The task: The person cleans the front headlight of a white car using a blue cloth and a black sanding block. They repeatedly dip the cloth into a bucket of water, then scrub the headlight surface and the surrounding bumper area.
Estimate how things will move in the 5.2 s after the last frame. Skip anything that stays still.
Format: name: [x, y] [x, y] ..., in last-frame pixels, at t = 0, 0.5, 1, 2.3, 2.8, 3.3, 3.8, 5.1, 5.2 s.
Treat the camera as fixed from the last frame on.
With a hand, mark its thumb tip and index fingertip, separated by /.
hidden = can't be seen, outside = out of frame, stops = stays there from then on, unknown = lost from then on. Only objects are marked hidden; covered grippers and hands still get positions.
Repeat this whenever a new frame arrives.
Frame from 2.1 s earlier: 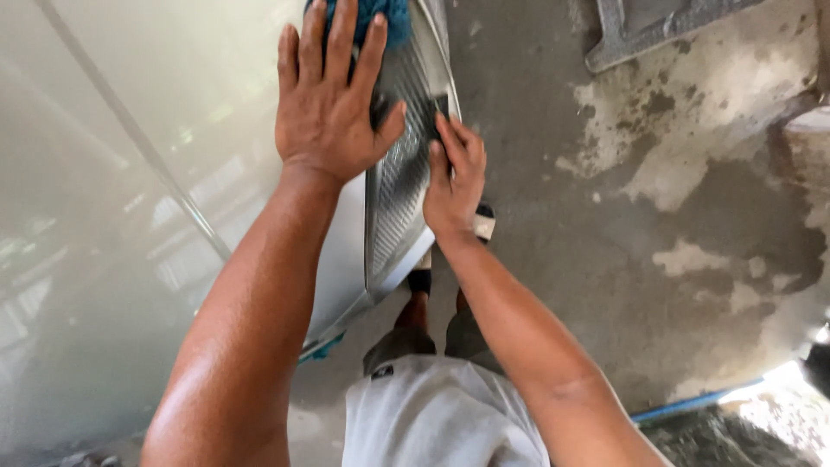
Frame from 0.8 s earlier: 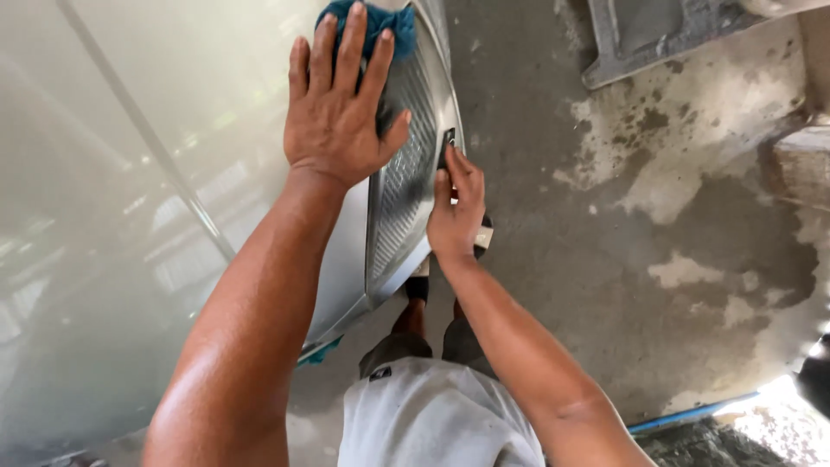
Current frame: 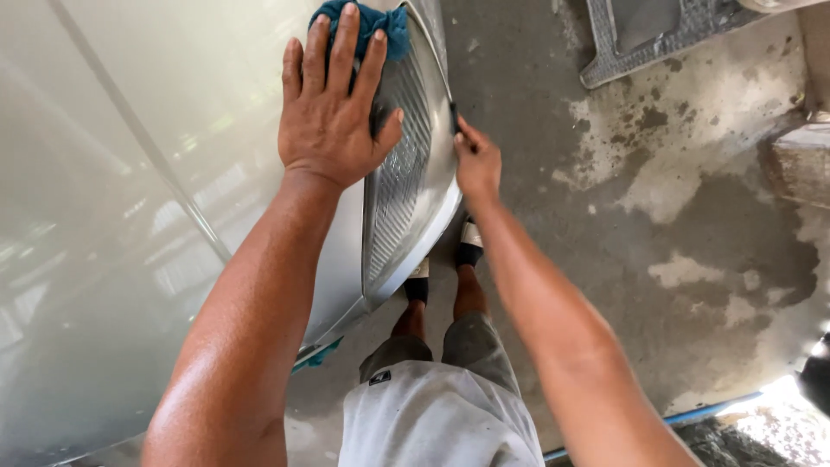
blue cloth: [363, 32] [364, 29] [368, 34] [363, 30] [366, 33] [364, 30] [351, 25] [346, 23] [346, 14]
black sanding block: [454, 121] [455, 130] [455, 148] [436, 79] [427, 73] [422, 63] [410, 47] [435, 81] [432, 54]
left hand: [397, 106]/[378, 28] [397, 106]/[378, 26] [400, 107]/[377, 32] [391, 101]/[378, 25] [387, 100]/[380, 29] [382, 98]/[377, 29] [375, 95]/[356, 20] [369, 94]/[354, 21] [376, 93]/[355, 20]
right hand: [456, 136]/[457, 118] [456, 150]/[459, 130] [450, 165]/[455, 144] [441, 105]/[438, 71] [432, 105]/[426, 71] [430, 103]/[421, 73] [423, 96]/[410, 60] [441, 103]/[439, 73] [441, 91]/[438, 61]

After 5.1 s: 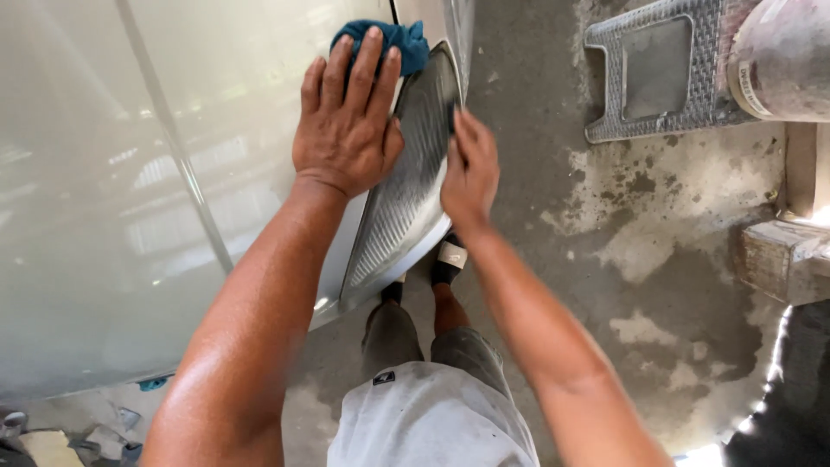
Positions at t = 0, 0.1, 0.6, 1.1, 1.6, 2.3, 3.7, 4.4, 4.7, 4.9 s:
blue cloth: [383, 49] [384, 42] [468, 157] [463, 76] [422, 224] [386, 123] [390, 130] [397, 122] [393, 131] [400, 123]
black sanding block: [453, 117] [455, 92] [491, 227] [514, 277] [520, 269] [450, 197] [441, 220] [467, 160] [418, 249] [467, 178]
left hand: [389, 117]/[390, 50] [396, 118]/[392, 49] [460, 211]/[471, 158] [470, 134]/[472, 83] [410, 265]/[430, 236] [408, 179]/[400, 125] [413, 185]/[402, 128] stops
right hand: [453, 138]/[457, 110] [456, 127]/[459, 99] [498, 223]/[495, 206] [525, 276]/[519, 261] [527, 265]/[523, 250] [442, 204]/[453, 188] [442, 222]/[450, 211] [461, 185]/[469, 172] [420, 246]/[431, 235] [460, 197]/[467, 186]

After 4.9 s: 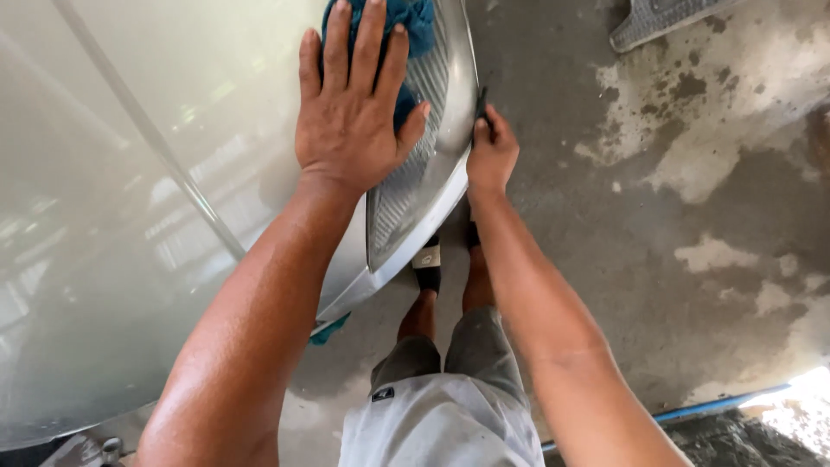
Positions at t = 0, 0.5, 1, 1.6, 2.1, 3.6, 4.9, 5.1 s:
black sanding block: [481, 110] [480, 108] [480, 134] [464, 155] [456, 168] [464, 141] [476, 84] [458, 134]
right hand: [477, 134]/[483, 120] [478, 122]/[484, 106] [473, 148]/[480, 134] [459, 160]/[469, 145] [453, 174]/[463, 158] [463, 151]/[473, 133] [481, 101]/[486, 83] [456, 145]/[466, 123]

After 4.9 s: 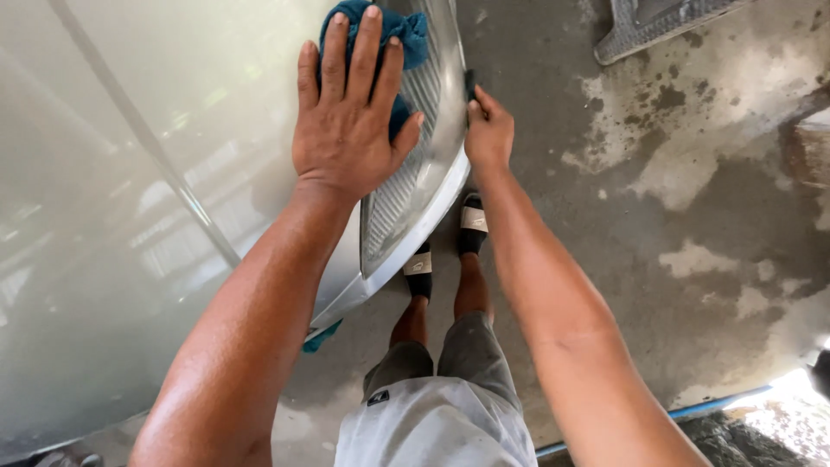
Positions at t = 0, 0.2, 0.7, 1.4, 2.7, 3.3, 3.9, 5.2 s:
blue cloth: [377, 40] [375, 40] [379, 39] [380, 37] [378, 39] [386, 45] [377, 40] [415, 30]
black sanding block: [469, 92] [451, 141] [442, 131] [464, 89] [443, 99] [464, 49] [467, 67] [478, 175]
left hand: [416, 115]/[387, 48] [416, 110]/[384, 41] [418, 115]/[388, 51] [415, 112]/[386, 45] [417, 107]/[390, 43] [413, 112]/[396, 44] [412, 110]/[393, 43] [447, 107]/[430, 23]
right hand: [474, 108]/[479, 91] [450, 152]/[460, 130] [437, 156]/[441, 132] [462, 105]/[466, 85] [441, 122]/[441, 97] [467, 61]/[471, 39] [472, 82]/[473, 64] [484, 174]/[484, 155]

